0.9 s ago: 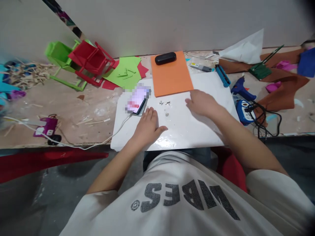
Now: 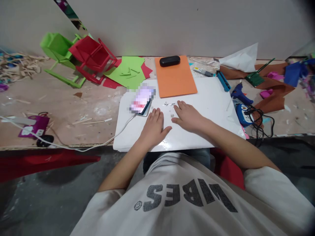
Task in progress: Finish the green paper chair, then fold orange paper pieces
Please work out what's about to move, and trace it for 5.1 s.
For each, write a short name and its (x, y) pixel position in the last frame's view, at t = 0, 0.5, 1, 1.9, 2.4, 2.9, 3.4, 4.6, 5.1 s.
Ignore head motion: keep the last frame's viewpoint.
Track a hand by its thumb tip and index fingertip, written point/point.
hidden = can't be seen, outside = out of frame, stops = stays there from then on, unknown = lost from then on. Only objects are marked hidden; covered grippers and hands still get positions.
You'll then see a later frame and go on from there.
orange paper sheet: (175, 77) (175, 76) (175, 77) (182, 96) (203, 129) (204, 127) (211, 126) (179, 126) (174, 124)
left hand: (169, 126)/(162, 112) (170, 95)/(168, 94) (166, 95)/(167, 97) (161, 92)/(166, 91) (157, 94)/(161, 92) (164, 144)/(166, 141) (176, 139)/(178, 134) (179, 143)/(179, 134) (163, 127)/(161, 128)
right hand: (172, 118)/(174, 106) (188, 92)/(188, 91) (187, 93)/(184, 93) (203, 112)/(197, 115) (234, 143)/(230, 143) (229, 128)/(242, 111) (241, 124)/(245, 123) (206, 126)/(203, 125) (194, 132)/(192, 133)

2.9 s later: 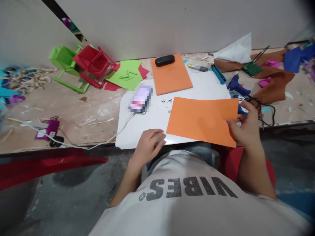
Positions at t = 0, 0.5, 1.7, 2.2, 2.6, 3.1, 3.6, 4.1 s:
orange paper sheet: (203, 121) (209, 119) (176, 120) (171, 119) stops
left hand: (162, 139)/(165, 136) (173, 133)/(176, 128) (178, 137)/(177, 129) (161, 123)/(159, 124) (133, 113)/(131, 115) (134, 113)/(132, 114) (135, 114)/(134, 115) (135, 113)/(135, 115)
right hand: (228, 120)/(239, 101) (238, 114)/(243, 113) (203, 119)/(199, 118) (192, 126)/(190, 127) (192, 126)/(189, 127) (193, 125)/(190, 127) (193, 124)/(191, 125) (197, 121)/(195, 120)

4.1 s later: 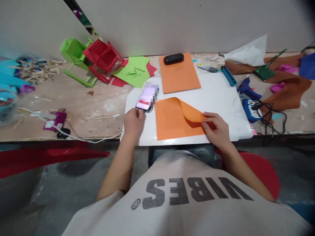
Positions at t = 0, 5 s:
orange paper sheet: (178, 120) (189, 116)
white charging cable: (79, 139) (60, 130)

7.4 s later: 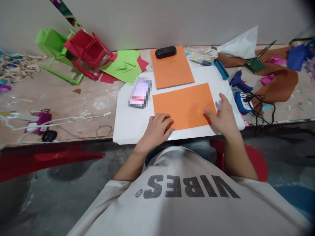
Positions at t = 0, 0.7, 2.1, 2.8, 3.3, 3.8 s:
orange paper sheet: (184, 108) (181, 108) (175, 120) stops
left hand: (172, 127)/(173, 124) (170, 126)/(171, 122) (172, 122)/(168, 120) (176, 125)/(173, 107) stops
right hand: (203, 111)/(218, 92) (209, 107)/(206, 106) (197, 124)/(193, 115) stops

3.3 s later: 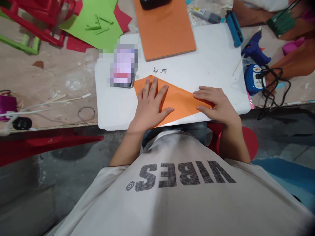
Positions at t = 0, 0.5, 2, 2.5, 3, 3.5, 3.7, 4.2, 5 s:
left hand: (174, 108)/(167, 86) (174, 108)/(166, 85) (174, 108)/(166, 86) (172, 107)/(169, 88) (172, 107)/(170, 89) stops
right hand: (194, 108)/(191, 98) (194, 108)/(191, 98) (197, 104)/(199, 100) (199, 105)/(207, 104) (203, 104)/(210, 103) (204, 105)/(212, 104) (204, 104)/(211, 104) (204, 103)/(211, 103) (210, 104)/(213, 105)

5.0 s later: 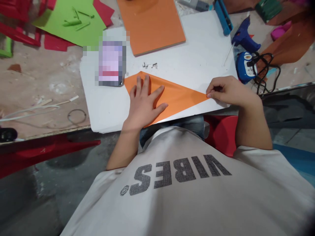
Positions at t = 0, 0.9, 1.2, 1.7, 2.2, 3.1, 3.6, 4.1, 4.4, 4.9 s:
right hand: (204, 96)/(208, 97) (198, 96)/(190, 94) (200, 96)/(197, 96) (203, 95)/(206, 95) (202, 97)/(209, 95) (170, 102)/(158, 88) (168, 102)/(157, 91) (168, 101)/(157, 91) (164, 100)/(157, 88) (189, 110)/(193, 89)

